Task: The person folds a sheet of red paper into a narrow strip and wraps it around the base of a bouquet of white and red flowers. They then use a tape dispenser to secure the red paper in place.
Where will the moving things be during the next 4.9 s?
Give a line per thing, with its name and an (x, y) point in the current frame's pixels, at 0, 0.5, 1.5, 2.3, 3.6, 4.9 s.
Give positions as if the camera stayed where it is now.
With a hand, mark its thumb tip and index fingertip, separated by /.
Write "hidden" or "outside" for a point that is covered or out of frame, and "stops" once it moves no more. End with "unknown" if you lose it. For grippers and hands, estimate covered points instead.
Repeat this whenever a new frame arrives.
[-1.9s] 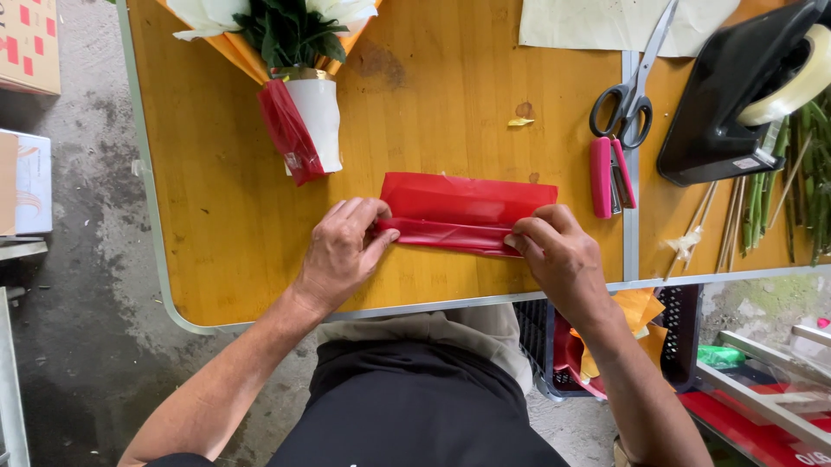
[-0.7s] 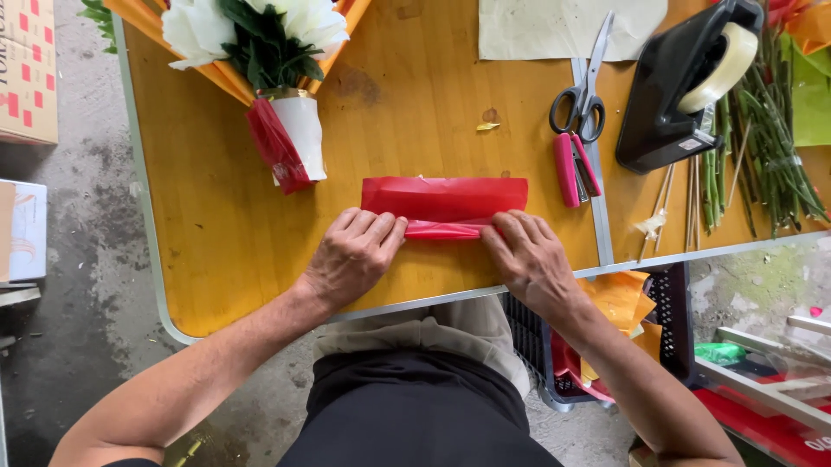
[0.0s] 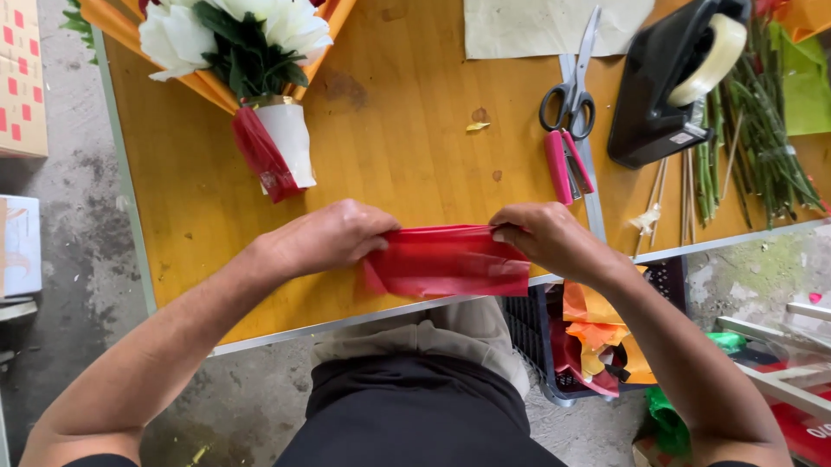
red paper sheet: (445, 259) (442, 255) (443, 252) (438, 258) (444, 216) (427, 178)
left hand: (386, 248)/(395, 232) (385, 234)/(387, 237) (386, 235)/(390, 235) (385, 249)/(384, 228) (384, 221)/(377, 207) (423, 231)/(394, 210)
right hand: (502, 232)/(490, 230) (505, 243)/(494, 242) (510, 252)/(503, 245) (488, 251)/(490, 221) (507, 220)/(505, 208) (473, 223)/(467, 217)

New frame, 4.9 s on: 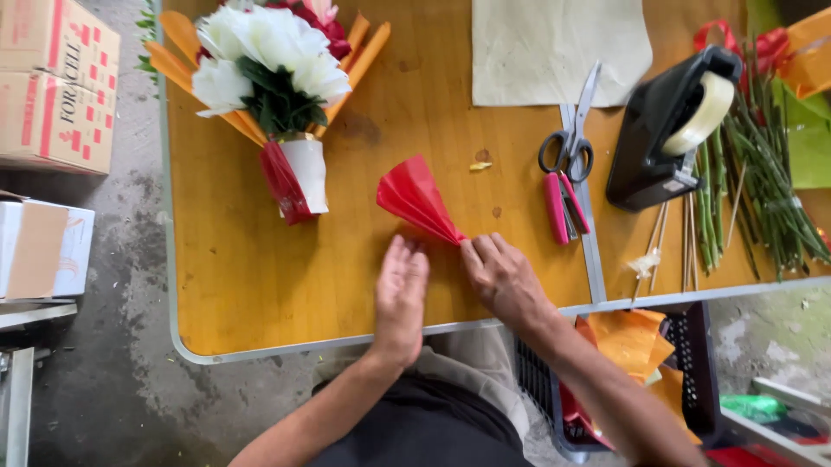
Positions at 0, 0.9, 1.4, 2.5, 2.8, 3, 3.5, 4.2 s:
red paper sheet: (428, 210) (513, 218) (457, 218) (470, 233) (460, 255) (442, 238) (469, 210) (403, 234)
left hand: (420, 258)/(398, 238) (468, 238)/(456, 246) (409, 227)/(413, 229) (422, 251)/(412, 257) (416, 264)/(408, 286) (416, 256)/(421, 280) (454, 250)/(447, 281) (407, 253)/(415, 279)
right hand: (469, 255)/(465, 249) (578, 156)/(570, 99) (488, 199)/(489, 190) (459, 284)/(461, 176) (490, 217)/(476, 212) (574, 109)/(577, 68) (445, 214)/(509, 138) (400, 241)/(462, 163)

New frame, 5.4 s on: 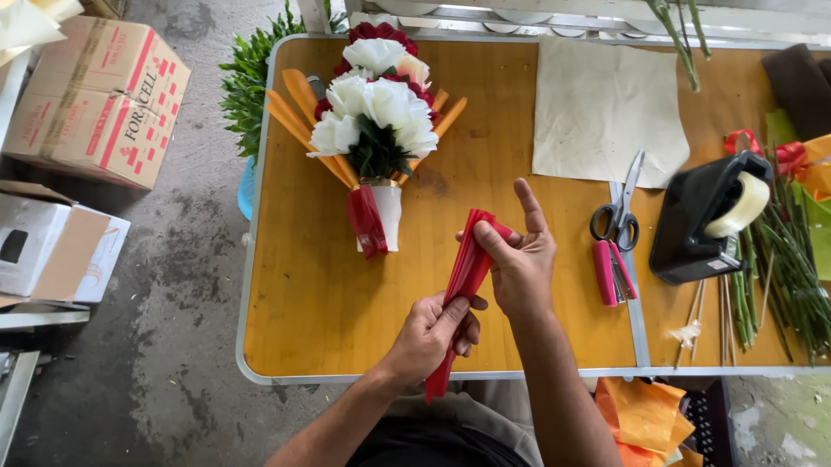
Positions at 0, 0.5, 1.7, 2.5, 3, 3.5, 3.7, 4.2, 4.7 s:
red paper sheet: (465, 280) (428, 271) (476, 296) (466, 303) (450, 286) (448, 287) (450, 287) (448, 289) (440, 291)
bouquet of white and red flowers: (375, 136) (375, 136) (425, 170) (418, 165) stops
left hand: (466, 299)/(485, 308) (429, 287)/(450, 299) (449, 256)/(414, 242) (450, 276)/(458, 253) (442, 277)/(456, 258) (445, 274)/(455, 254) (446, 275)/(456, 255) (446, 276)/(451, 260) (449, 276)/(402, 236)
right hand: (483, 226)/(518, 184) (417, 283)/(410, 275) (467, 296)/(462, 285) (452, 289)/(441, 291) (452, 296)/(469, 277) (448, 301)/(464, 254) (447, 303)/(464, 252) (439, 317)/(447, 243) (433, 307)/(443, 248)

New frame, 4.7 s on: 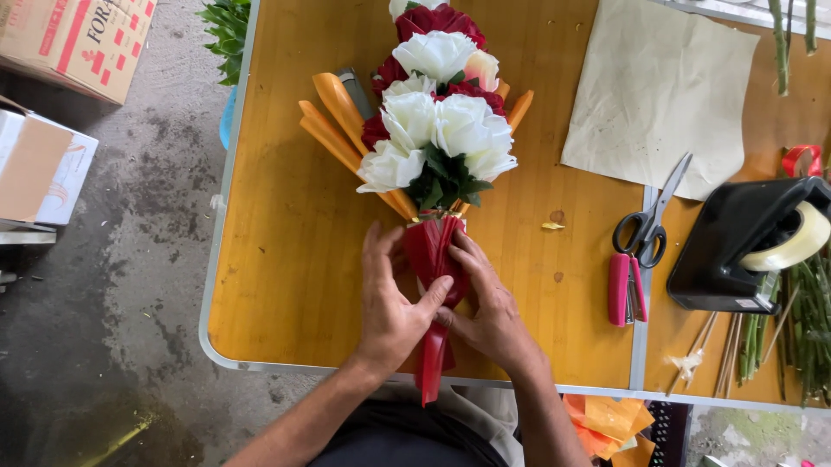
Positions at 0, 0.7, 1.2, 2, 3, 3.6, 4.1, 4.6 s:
red paper sheet: (439, 298) (455, 297) (457, 303) (443, 304) (467, 294) (468, 283) (472, 272) (475, 277)
bouquet of white and red flowers: (435, 145) (447, 137) (450, 146) (439, 153) (451, 130) (449, 126) (449, 133) (451, 141)
left hand: (451, 284)/(403, 231) (478, 258)/(445, 245) (489, 270)/(460, 255) (463, 281)/(462, 263) (494, 269)/(474, 265) (480, 268)/(463, 257) (491, 282)/(471, 265) (490, 289)/(466, 270)
right hand: (428, 313)/(449, 249) (440, 321)/(461, 248) (440, 331)/(465, 261) (430, 325)/(460, 263) (442, 344)/(493, 280) (429, 343)/(445, 314) (435, 304)/(442, 301) (449, 291)/(450, 302)

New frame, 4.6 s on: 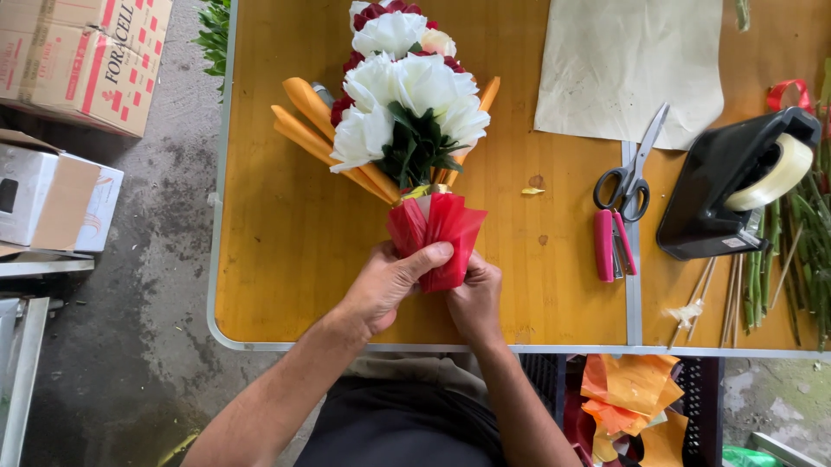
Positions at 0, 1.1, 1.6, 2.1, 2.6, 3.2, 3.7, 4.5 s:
red paper sheet: (449, 241) (433, 242) (435, 240) (453, 242) (472, 261) (465, 263) (543, 266) (610, 269)
bouquet of white and red flowers: (410, 114) (404, 128) (406, 130) (417, 125) (433, 147) (427, 150) (477, 167) (525, 178)
left hand: (460, 248)/(444, 238) (448, 243)/(423, 223) (451, 238)/(429, 228) (453, 242)/(443, 230) (485, 264)/(463, 248) (475, 262)/(457, 250) (558, 275)/(531, 259) (614, 256)/(586, 242)
right hand: (426, 257)/(428, 267) (449, 219)/(443, 228) (463, 219)/(451, 233) (469, 272)/(490, 243) (493, 247)/(505, 220) (500, 226)/(502, 211) (557, 292)/(593, 264) (671, 303)/(686, 279)

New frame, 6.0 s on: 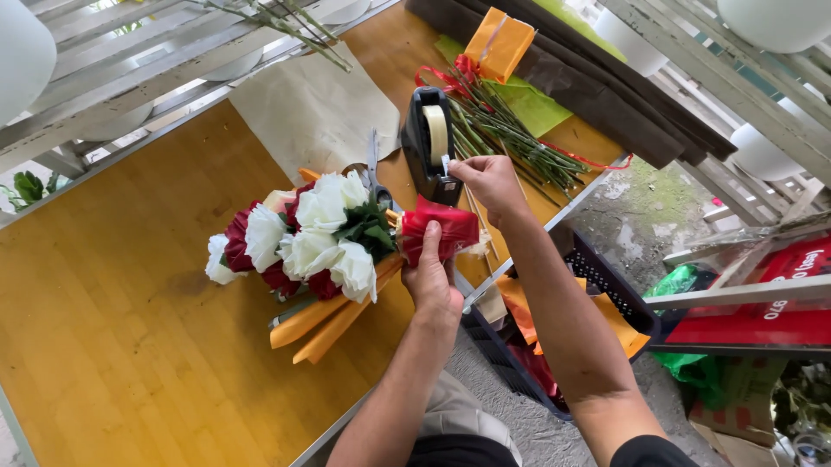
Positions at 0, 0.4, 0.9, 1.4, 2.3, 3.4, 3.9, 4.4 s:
red paper sheet: (444, 227) (449, 215) (439, 209) (449, 210) (447, 209) (446, 214) (447, 250) (444, 262)
bouquet of white and red flowers: (335, 236) (341, 231) (341, 228) (342, 228) (335, 226) (329, 230) (328, 258) (322, 275)
strip of clear tape: (445, 163) (447, 159) (455, 176) (459, 212) (456, 208) (448, 184) (450, 214) (445, 215)
left hand: (436, 223)/(418, 238) (438, 209)/(420, 231) (439, 200)/(423, 222) (444, 199)/(431, 221) (442, 201)/(429, 220) (437, 209)/(422, 231) (439, 243)/(424, 261) (433, 260)/(415, 276)
right hand: (445, 161)/(447, 170) (447, 163)/(446, 169) (463, 194)/(457, 207) (461, 224)/(458, 232) (454, 237)/(479, 233) (453, 196)/(456, 160) (446, 199)/(463, 155) (447, 198)/(454, 160)

